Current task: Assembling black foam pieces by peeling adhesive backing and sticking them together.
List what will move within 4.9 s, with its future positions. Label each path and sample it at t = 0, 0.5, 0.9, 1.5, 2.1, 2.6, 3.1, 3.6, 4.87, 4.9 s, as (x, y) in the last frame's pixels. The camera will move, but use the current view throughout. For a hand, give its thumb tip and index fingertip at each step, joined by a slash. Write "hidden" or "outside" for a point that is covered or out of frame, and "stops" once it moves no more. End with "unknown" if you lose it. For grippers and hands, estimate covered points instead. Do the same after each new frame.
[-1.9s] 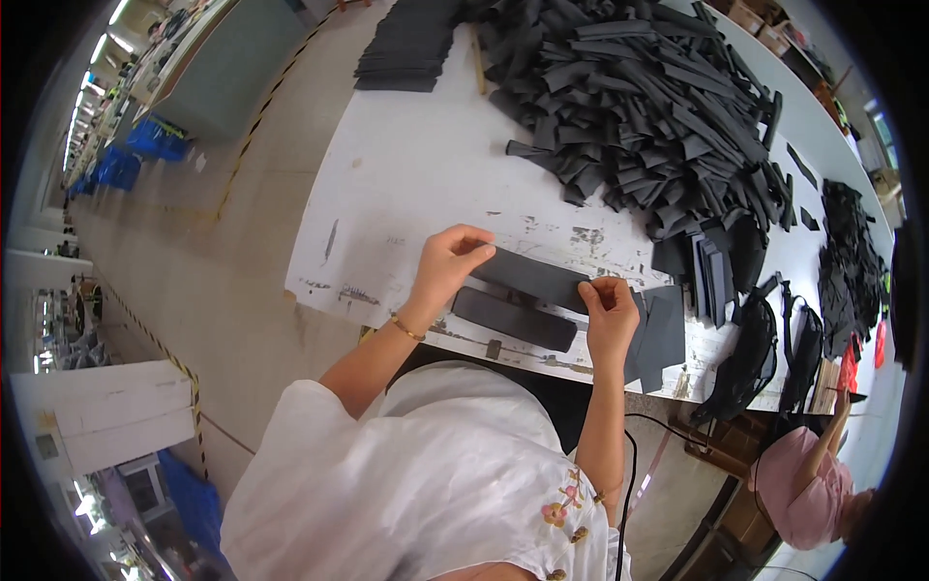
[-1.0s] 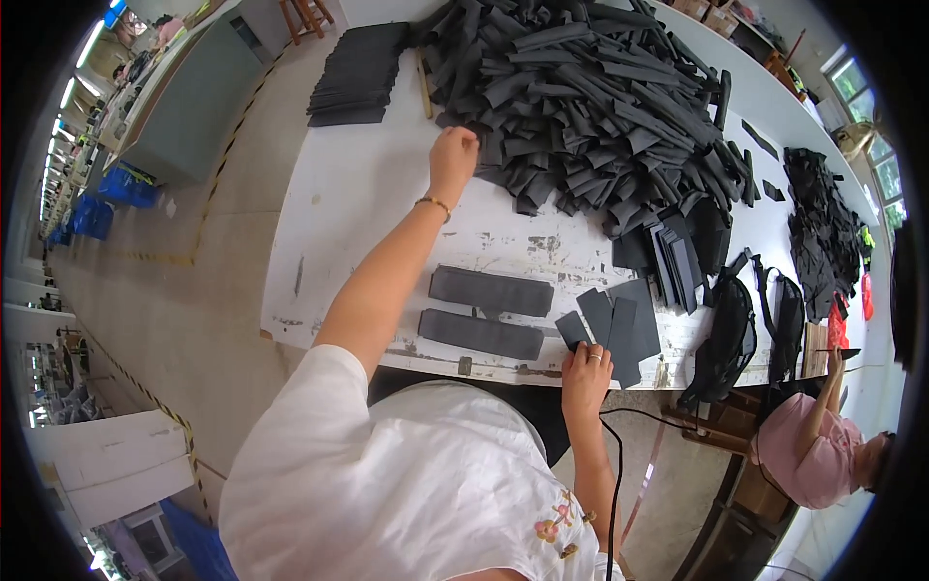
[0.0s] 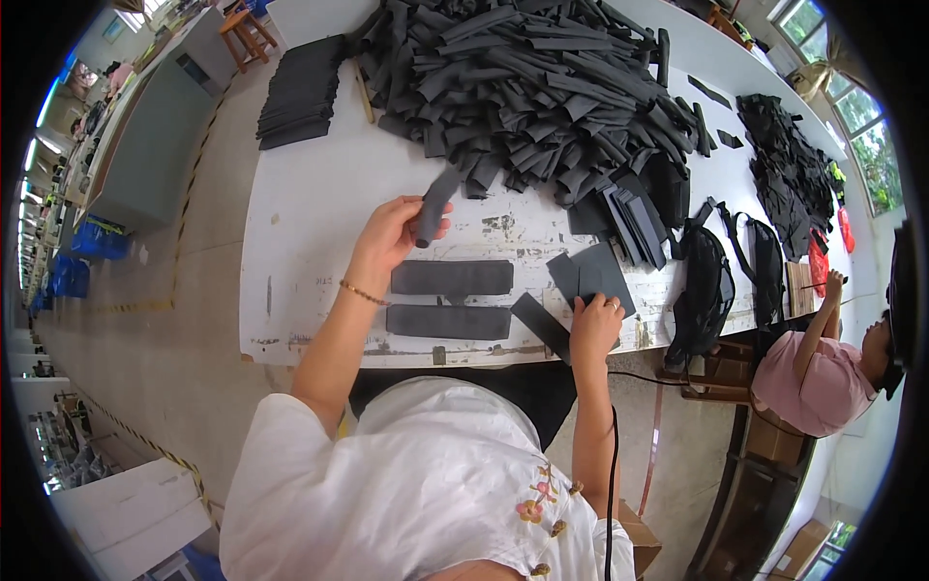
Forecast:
black fabric sleeve: (436, 203) (448, 210) (442, 206) (449, 206) (461, 212) (481, 200) (463, 194) (453, 195) (449, 208) (450, 208)
flat black foam insert: (598, 279) (608, 263) (538, 270) (510, 276) (541, 280) (538, 278) (544, 278) (543, 276) hidden hidden
left hand: (420, 202)/(435, 203) (437, 206)/(450, 198) (454, 207)/(456, 201) (467, 206)/(465, 207) (482, 220)/(474, 213) (486, 219)/(494, 209) (492, 234)/(486, 207) (492, 237)/(479, 200) (498, 226)/(522, 236) (498, 227)/(520, 235)
right hand: (582, 299)/(599, 299) (604, 273)/(609, 278) (526, 285)/(543, 278) (512, 288)/(516, 259) (533, 288)/(524, 256) (519, 280)/(522, 250) (525, 275)/(526, 247) (528, 275)/(522, 246) (508, 286)/(515, 277) (510, 287)/(516, 277)

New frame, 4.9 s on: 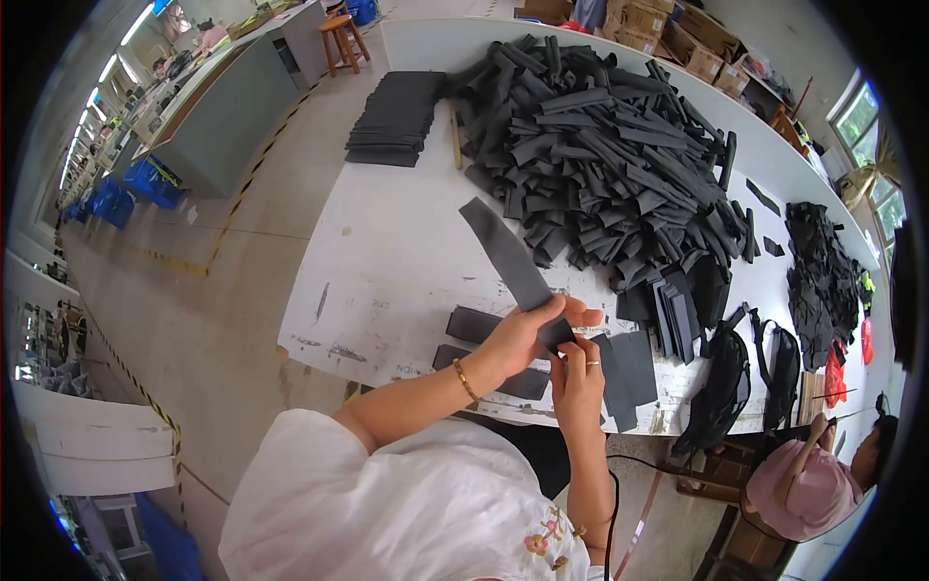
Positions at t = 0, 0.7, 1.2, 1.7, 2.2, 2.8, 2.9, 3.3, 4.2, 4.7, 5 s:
black fabric sleeve: (517, 270) (522, 285) (520, 290) (518, 281) (534, 309) (494, 330) (494, 331) (504, 334) stops
black fabric sleeve: hidden hidden hidden hidden hidden hidden hidden hidden (522, 204) (477, 229) (477, 248)
flat black foam insert: (557, 377) (557, 377) (557, 377) (557, 377) (557, 377) (557, 377) (557, 377) (568, 386) (599, 379) (560, 338) (545, 334)
left hand: (561, 299)/(578, 310) (554, 290)/(575, 283) (550, 294)/(572, 291) (538, 275)/(564, 268) (484, 256)/(504, 259) (467, 312)/(460, 309) (467, 313)/(460, 306) (521, 219)/(518, 219) (509, 193)/(508, 199) (500, 236)/(502, 235) (503, 246)/(503, 253)
right hand: (556, 354)/(564, 346) (565, 354)/(567, 354) (561, 351)/(565, 352) (571, 337)/(572, 341) (574, 332)/(576, 336) (546, 336)/(556, 335) (546, 335)/(557, 333) (575, 407)/(587, 393) (584, 369)/(601, 375) (556, 352)/(573, 322) (541, 347)/(550, 322)

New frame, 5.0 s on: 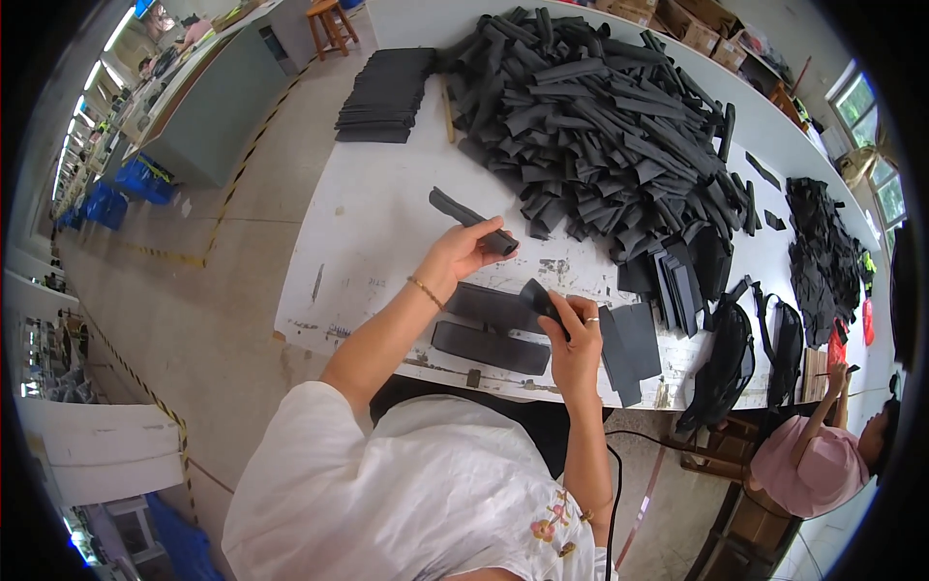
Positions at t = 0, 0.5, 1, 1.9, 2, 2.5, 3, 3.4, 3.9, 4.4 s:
black fabric sleeve: (473, 221) (502, 236) (504, 221) (501, 234) (504, 230) (516, 240) (514, 245) (512, 244) (511, 241) (524, 245)
flat black foam insert: (546, 306) (558, 294) (551, 287) hidden hidden hidden hidden hidden hidden hidden
left hand: (500, 218)/(500, 226) (524, 231)/(519, 243) (547, 249)/(540, 245) (546, 256)/(561, 268) (545, 253)/(560, 262) (535, 212)/(538, 224) (542, 231)/(546, 253) (544, 237)/(549, 264) (525, 225)/(545, 244) (510, 216)/(541, 215)
right hand: (542, 320)/(551, 295) (548, 298)/(548, 277) (539, 297)/(559, 265) (539, 312)/(547, 302) (540, 314)/(548, 305) (549, 325)/(556, 324) (550, 313)/(555, 312) (550, 308)/(554, 308) (547, 304)/(554, 298) (568, 284)/(569, 281)

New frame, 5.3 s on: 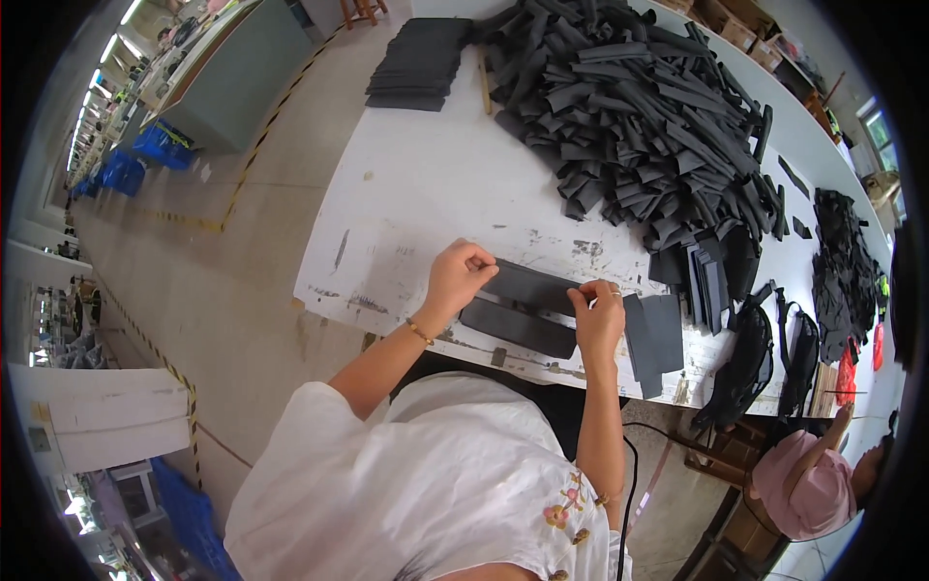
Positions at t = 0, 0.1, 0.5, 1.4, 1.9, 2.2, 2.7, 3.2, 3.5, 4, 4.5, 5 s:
black fabric sleeve: hidden hidden hidden (547, 194) (538, 201) (545, 210) (550, 219) (549, 213) (547, 215) (535, 215) (533, 215) (531, 228)
flat black foam insert: hidden hidden (616, 308) (578, 264) (588, 279) (594, 277) (626, 287) (629, 292) (618, 286) (577, 291) (597, 284) hidden
left hand: (492, 266)/(488, 260) (493, 252)/(489, 249) (522, 138)/(518, 140) (546, 210)/(561, 202) (545, 204)/(556, 208) (549, 212)/(562, 215) (558, 224)/(579, 218) (556, 219)/(577, 215) (567, 235)/(576, 211) (584, 234)/(600, 241) (563, 215)/(586, 212) (570, 237)/(594, 239)
right hand: (574, 290)/(585, 289) (581, 291)/(593, 290) (619, 339)/(630, 329) (565, 285)/(587, 273) (585, 298)/(603, 270) (594, 292)/(603, 270) (604, 286)/(615, 264) (614, 288)/(620, 271) (595, 285)/(617, 260) (565, 292)/(583, 275) (580, 294)/(589, 286) (577, 289)/(584, 287)

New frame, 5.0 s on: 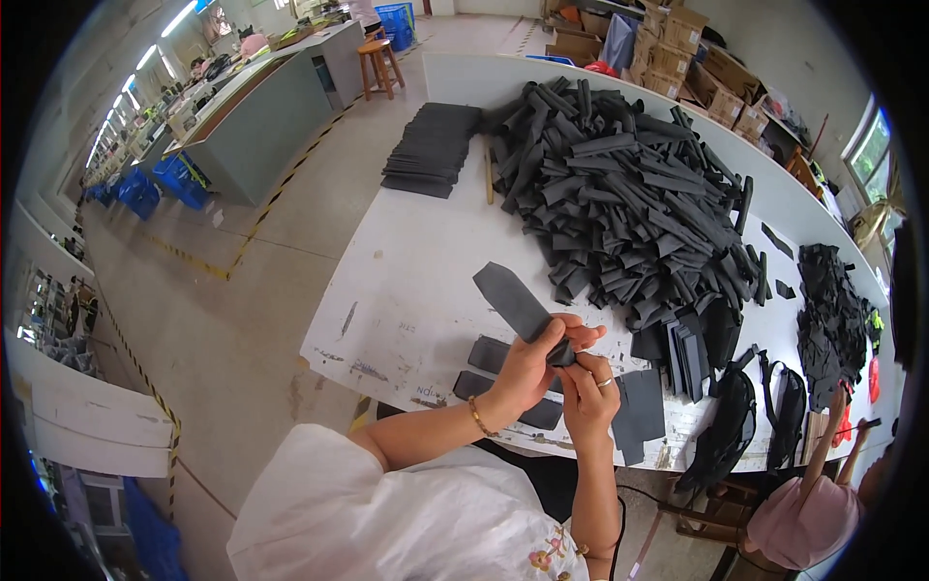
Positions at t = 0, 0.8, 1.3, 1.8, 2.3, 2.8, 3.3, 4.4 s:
black fabric sleeve: (523, 312) (531, 319) (515, 398) (521, 408) stops
black fabric sleeve: hidden hidden hidden hidden (567, 272) (567, 279) (571, 306) (530, 333)
flat black foam insert: hidden hidden hidden (615, 397) (610, 399) (624, 390) (618, 371) (589, 401)
left hand: (555, 321)/(577, 322) (548, 315)/(575, 312) (489, 361)/(494, 348) (499, 324)/(500, 317) (567, 265)/(557, 258) (560, 296)/(559, 298) (572, 325)/(583, 321) (552, 349)/(563, 326)
right hand: (561, 366)/(567, 364) (588, 359)/(583, 359) (570, 400)/(572, 403) (596, 414)/(605, 410) (610, 421)/(613, 416) (590, 397)/(612, 371) (592, 356)/(590, 353) (571, 393)/(583, 374)

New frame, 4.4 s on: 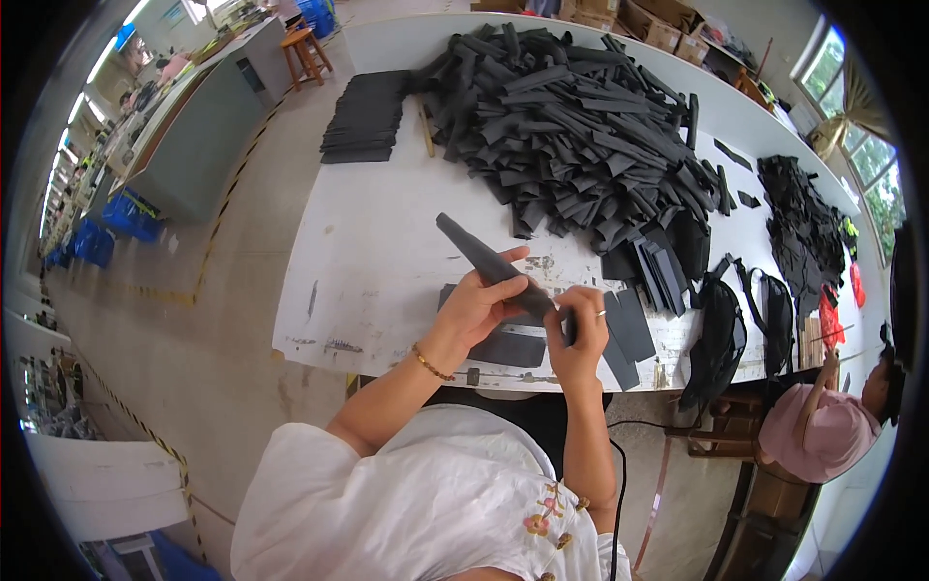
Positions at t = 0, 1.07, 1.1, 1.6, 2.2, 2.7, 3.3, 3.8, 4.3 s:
black fabric sleeve: (493, 267) (476, 274) (474, 275) (480, 278) (478, 269) (463, 276) (457, 285) (447, 279) (445, 290)
flat black foam insert: (569, 325) (572, 313) (565, 307) (558, 330) (550, 325) (548, 325) (517, 333) stops
left hand: (520, 280)/(526, 256) (485, 276)/(497, 272) (483, 275)/(495, 270) (485, 277)/(497, 272) (488, 274)/(495, 263) (490, 290)/(482, 257) (494, 284)/(509, 289) (492, 286)/(509, 290) (485, 288)/(514, 294)
right hand: (549, 321)/(556, 298) (551, 310)/(563, 284) (552, 313)/(563, 285) (541, 350)/(563, 311) (539, 339)/(554, 312) (531, 326)/(541, 301) (515, 338)/(525, 319) (516, 336)/(523, 329) (520, 336)/(526, 335)

